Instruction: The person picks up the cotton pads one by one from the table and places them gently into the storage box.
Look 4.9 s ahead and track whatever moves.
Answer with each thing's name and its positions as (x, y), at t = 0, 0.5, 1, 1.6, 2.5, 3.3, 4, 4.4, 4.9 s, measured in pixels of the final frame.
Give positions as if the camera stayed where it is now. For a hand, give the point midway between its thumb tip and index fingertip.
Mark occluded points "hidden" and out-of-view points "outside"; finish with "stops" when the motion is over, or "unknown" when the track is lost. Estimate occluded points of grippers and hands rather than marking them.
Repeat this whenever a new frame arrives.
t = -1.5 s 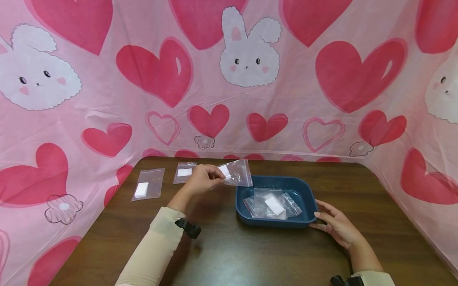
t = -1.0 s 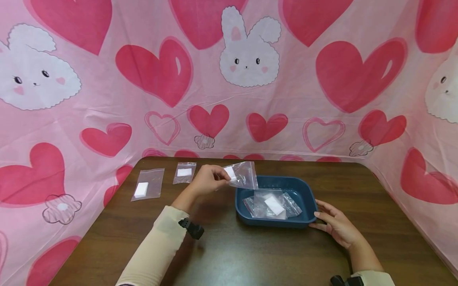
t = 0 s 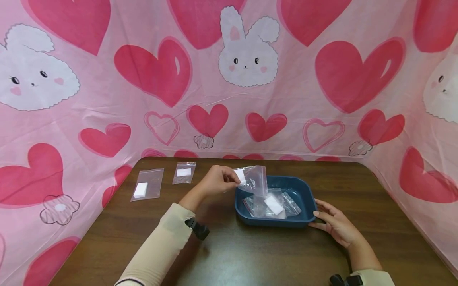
clear zip bag with cotton pad: (252, 180) (258, 184) (267, 187) (273, 191) (283, 197) (276, 202) stops
left hand: (239, 185) (246, 188) (255, 190) (261, 192) (272, 193) (266, 196) (259, 189) (252, 184) (240, 179)

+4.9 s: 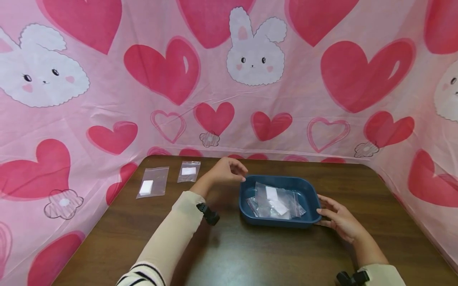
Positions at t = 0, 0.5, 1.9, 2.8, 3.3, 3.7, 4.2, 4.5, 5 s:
left hand: (246, 177) (238, 176) (214, 173) (194, 173) (177, 172) (168, 172) (162, 175) (156, 178) (154, 185)

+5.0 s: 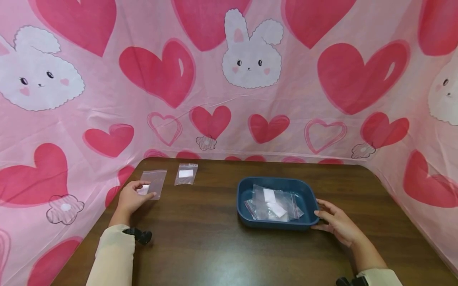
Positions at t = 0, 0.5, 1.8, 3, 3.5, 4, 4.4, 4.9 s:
clear zip bag with cotton pad: (151, 185) (153, 184) (158, 182) (171, 180) (180, 178) (191, 179) (199, 180) (209, 180)
left hand: (149, 190) (152, 196) (152, 196) (163, 195) (172, 194) (181, 194) (188, 195) (196, 196)

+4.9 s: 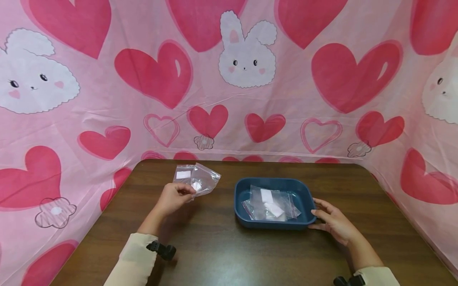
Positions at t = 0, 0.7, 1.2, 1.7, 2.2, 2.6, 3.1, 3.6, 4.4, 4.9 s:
clear zip bag with cotton pad: (204, 180) (217, 180) (229, 181) (242, 184) (254, 185) (263, 184) (273, 185) (280, 191) (286, 200) (286, 200)
left hand: (193, 197) (205, 197) (216, 196) (227, 197) (239, 196) (246, 194) (257, 191) (265, 193) (274, 197) (273, 196)

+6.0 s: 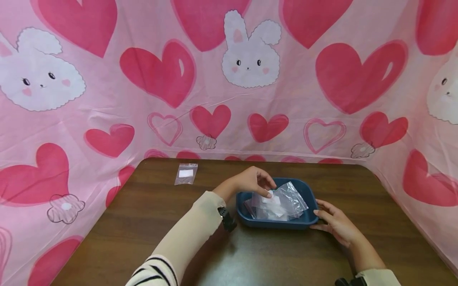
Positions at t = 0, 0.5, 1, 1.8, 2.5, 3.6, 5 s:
left hand: (274, 194) (268, 193) (255, 189) (237, 187) (224, 187) (203, 176) (185, 178)

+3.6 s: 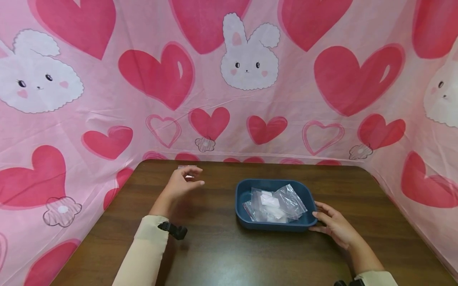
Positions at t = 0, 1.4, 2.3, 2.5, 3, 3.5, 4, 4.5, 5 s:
small zip bag with cotton pad: (185, 172) (186, 175) (189, 177) (190, 178) (194, 179) (200, 179) (207, 176) (218, 172) (229, 169)
left hand: (202, 178) (183, 180) (188, 188) (189, 189) (190, 190) (194, 187) (200, 183) (210, 180) (221, 177)

